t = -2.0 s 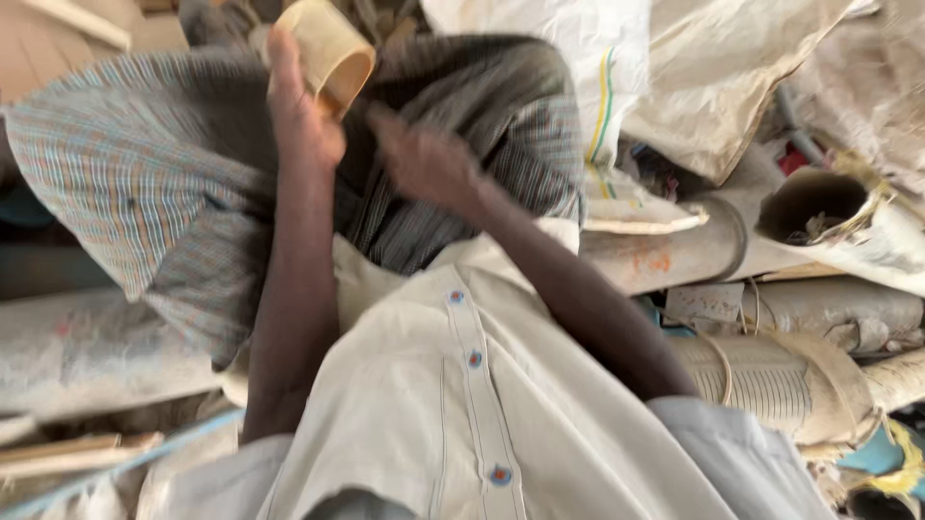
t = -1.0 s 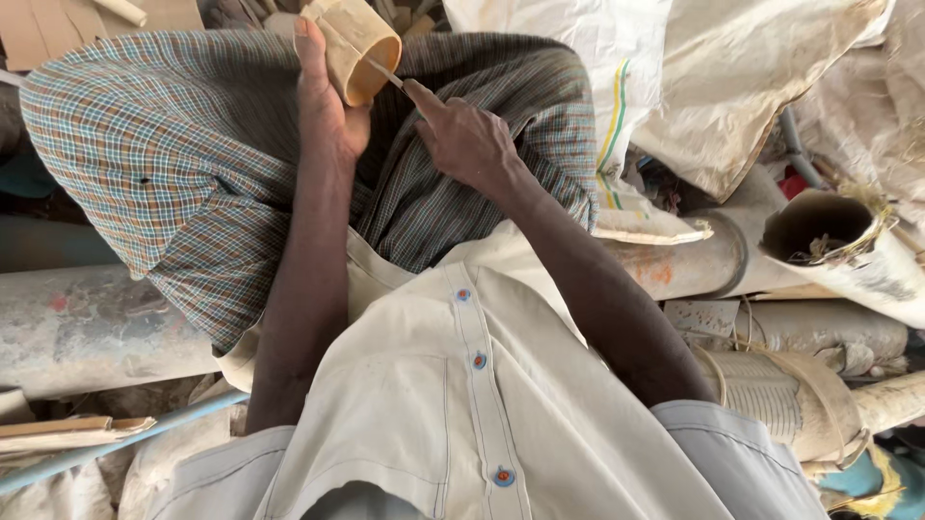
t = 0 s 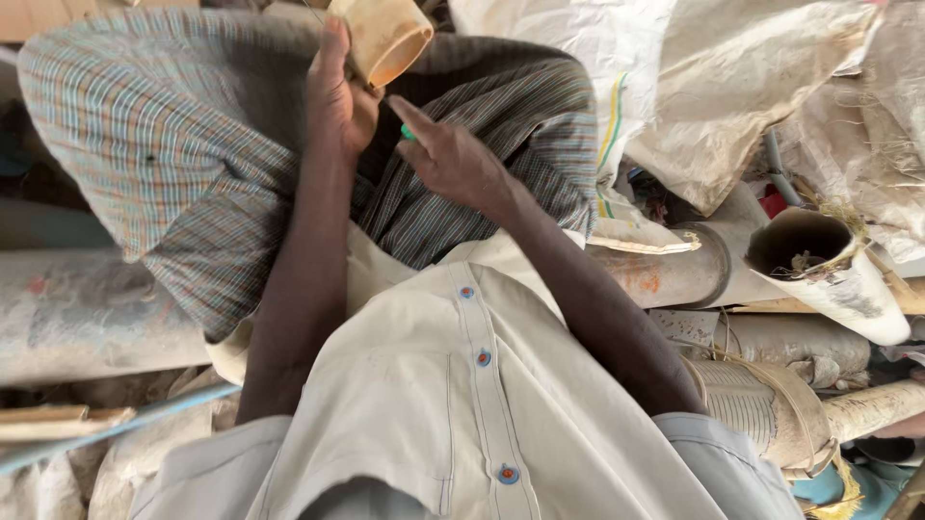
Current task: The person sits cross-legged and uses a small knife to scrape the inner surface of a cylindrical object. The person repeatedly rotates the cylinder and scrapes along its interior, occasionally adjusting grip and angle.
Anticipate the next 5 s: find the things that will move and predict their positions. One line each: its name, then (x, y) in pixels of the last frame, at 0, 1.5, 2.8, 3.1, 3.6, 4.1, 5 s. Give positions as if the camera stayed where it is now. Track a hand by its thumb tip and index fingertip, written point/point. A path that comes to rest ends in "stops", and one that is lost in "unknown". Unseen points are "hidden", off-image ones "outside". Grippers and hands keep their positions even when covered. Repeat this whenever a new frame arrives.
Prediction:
short beige plastic pipe fitting: (383, 35) (371, 39) (321, 22) (341, 22) (331, 17) (320, 20) (351, 35)
small green-handled knife: (400, 121) (423, 88) (394, 136) (402, 106) (390, 111) (381, 118) (417, 79)
left hand: (336, 30)/(356, 20) (302, 38)/(353, 14) (267, 20)/(311, 1) (275, 30)/outside (266, 30)/outside (262, 21)/(311, 3) (292, 28)/(339, 11)
right hand: (409, 137)/(407, 84) (409, 142)/(411, 107) (413, 139)/(410, 87) (413, 132)/(408, 90) (400, 135)/(393, 85) (406, 135)/(397, 92) (421, 120)/(414, 66)

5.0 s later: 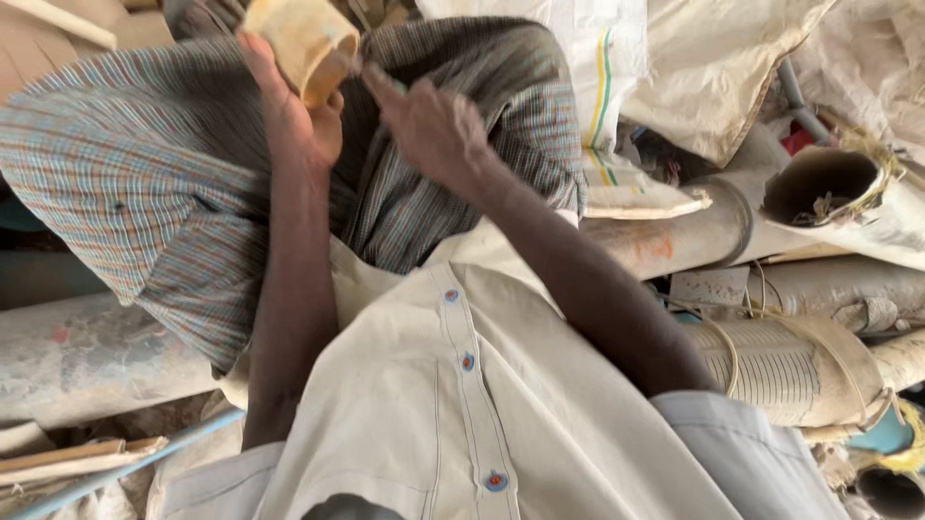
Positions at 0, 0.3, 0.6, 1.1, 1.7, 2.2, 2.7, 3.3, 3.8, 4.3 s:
short beige plastic pipe fitting: (305, 45) (296, 41) (336, 41) (310, 42) (301, 51) (307, 51) (291, 52) (278, 45) (261, 46) (286, 46)
small green-handled knife: (376, 81) (347, 130) (399, 74) (380, 99) (400, 125) (401, 139) (378, 168) (411, 109) (418, 142) (387, 132)
left hand: (241, 48)/(291, 22) (231, 52)/(293, 23) (282, 43)/(309, 38) (238, 51)/(290, 18) (245, 55)/(275, 23) (246, 54)/(255, 24) (247, 48)/(246, 20) (242, 43)/(242, 28) (205, 51)/(203, 8) (228, 42)/(257, 18)
right hand: (386, 122)/(370, 68) (355, 133)/(343, 97) (403, 125)/(375, 68) (381, 123)/(373, 76) (397, 160)/(388, 120) (408, 175)/(402, 137) (402, 178)/(394, 143) (430, 150)/(425, 105) (416, 182)/(404, 139) (401, 170)/(394, 121)

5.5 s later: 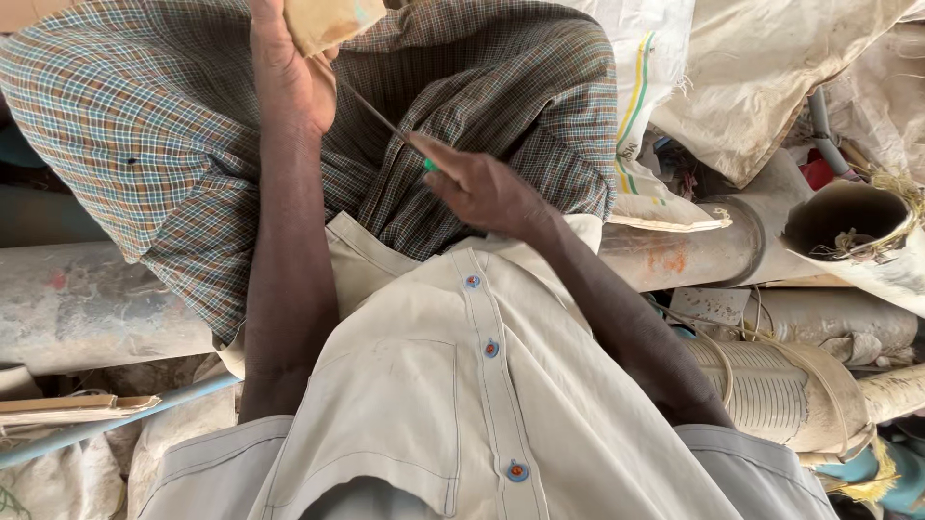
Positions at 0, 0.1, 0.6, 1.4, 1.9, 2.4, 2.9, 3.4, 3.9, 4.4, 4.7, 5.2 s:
short beige plastic pipe fitting: (331, 22) (329, 20) (337, 16) (334, 13) (334, 11) (329, 13) (289, 12) (306, 8) (336, 14) (353, 2) outside (335, 8)
small green-handled knife: (409, 142) (423, 120) (412, 142) (432, 105) (422, 119) (414, 139) (420, 75) (391, 120) (405, 108) (424, 53) (374, 107) (401, 94)
left hand: outside outside (265, 3)/outside (260, 0)/outside outside outside (219, 8)/outside (232, 9)/outside (266, 8)/outside (274, 5)/outside (250, 6)/outside (265, 11)/outside
right hand: (438, 163)/(426, 119) (448, 162)/(436, 123) (439, 162)/(428, 123) (445, 149)/(437, 108) (439, 150)/(433, 110) (427, 154)/(421, 107) (433, 121)/(426, 76) (416, 141)/(405, 105) (412, 125)/(409, 77) (412, 109)/(412, 55) (399, 128)/(395, 80) (420, 130)/(407, 81)

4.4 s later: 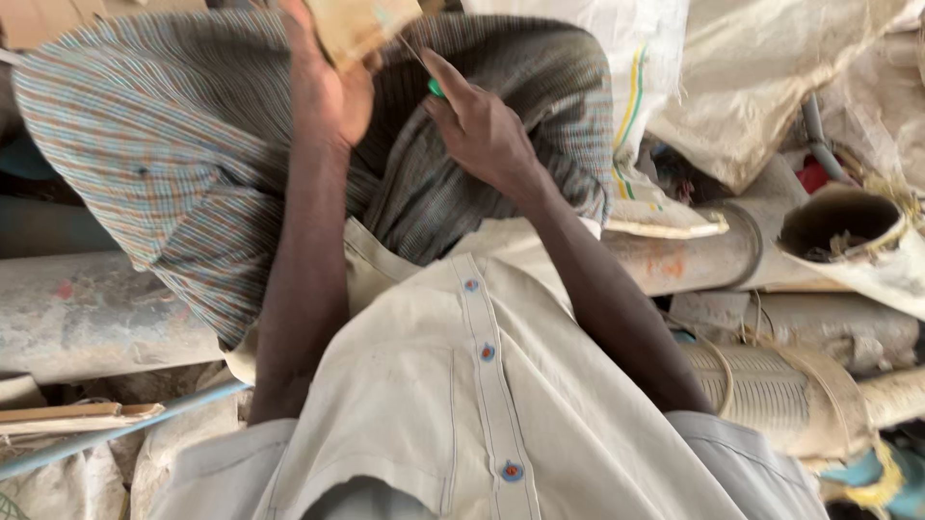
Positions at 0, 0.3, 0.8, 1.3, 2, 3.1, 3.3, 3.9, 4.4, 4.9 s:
short beige plastic pipe fitting: (360, 26) (342, 24) (344, 32) (350, 33) (334, 21) (327, 28) (341, 35) (345, 31) (338, 33) (346, 33)
small green-handled knife: (426, 72) (380, 123) (405, 110) (411, 118) (392, 96) (384, 102) (414, 63) (420, 30) (422, 66) (432, 69)
left hand: (287, 30)/outside (264, 31)/outside (278, 35)/(324, 9) (291, 27)/(329, 5) (265, 25)/outside (270, 26)/outside (271, 34)/(308, 1) (277, 40)/(299, 0) (287, 26)/(318, 5) (289, 28)/(323, 2)
right hand: (416, 124)/(415, 74) (403, 143)/(400, 98) (423, 145)/(411, 99) (424, 133)/(416, 89) (400, 123)/(394, 73) (400, 122)/(396, 72) (409, 119)/(404, 68) (426, 93)/(410, 40) (430, 115)/(422, 64) (420, 108)/(416, 58)

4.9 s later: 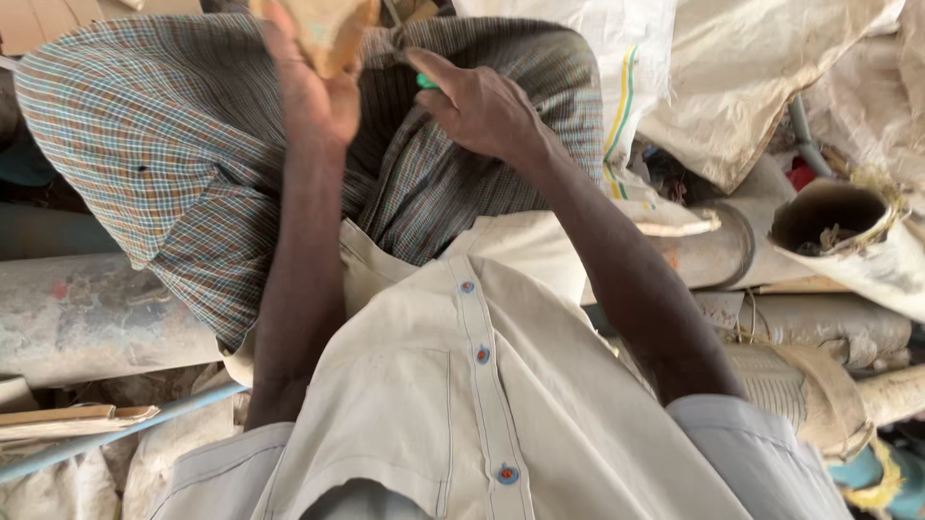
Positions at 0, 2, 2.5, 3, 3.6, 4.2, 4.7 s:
short beige plastic pipe fitting: (324, 30) hidden outside (288, 0) (320, 24) (321, 31) (312, 29)
small green-handled knife: (413, 65) (398, 31) (428, 103) (434, 87) (449, 79) (440, 73) (405, 111)
right hand: (402, 105)/(396, 54) (418, 63)/(413, 27) (419, 116)/(413, 85) (436, 112)/(436, 58) (456, 113)/(451, 55) (444, 124)/(430, 79) (452, 127)/(426, 84)

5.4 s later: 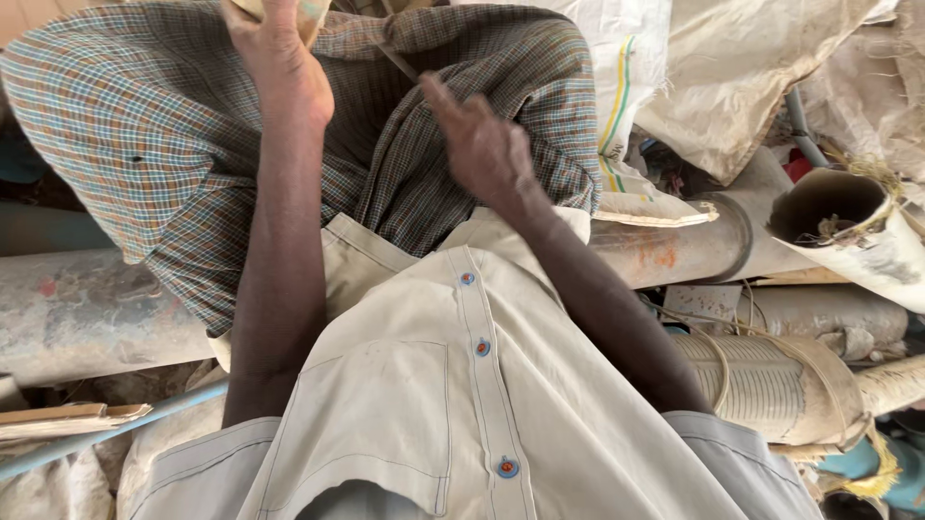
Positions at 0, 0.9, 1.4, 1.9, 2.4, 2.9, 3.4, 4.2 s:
short beige plastic pipe fitting: (296, 16) (308, 23) (289, 21) (313, 19) (313, 20) (317, 18) (303, 18) (303, 22)
small green-handled knife: (426, 84) (416, 93) (428, 61) (417, 99) (412, 116) (431, 77) (432, 69) (421, 66)
left hand: outside outside outside (305, 0)/outside outside (308, 0)/outside outside (299, 1)/outside
right hand: (460, 120)/(433, 76) (459, 119)/(426, 77) (460, 117)/(425, 72) (448, 122)/(424, 84) (442, 130)/(421, 85) (452, 97)/(429, 57) (450, 112)/(428, 74) (442, 119)/(419, 81)

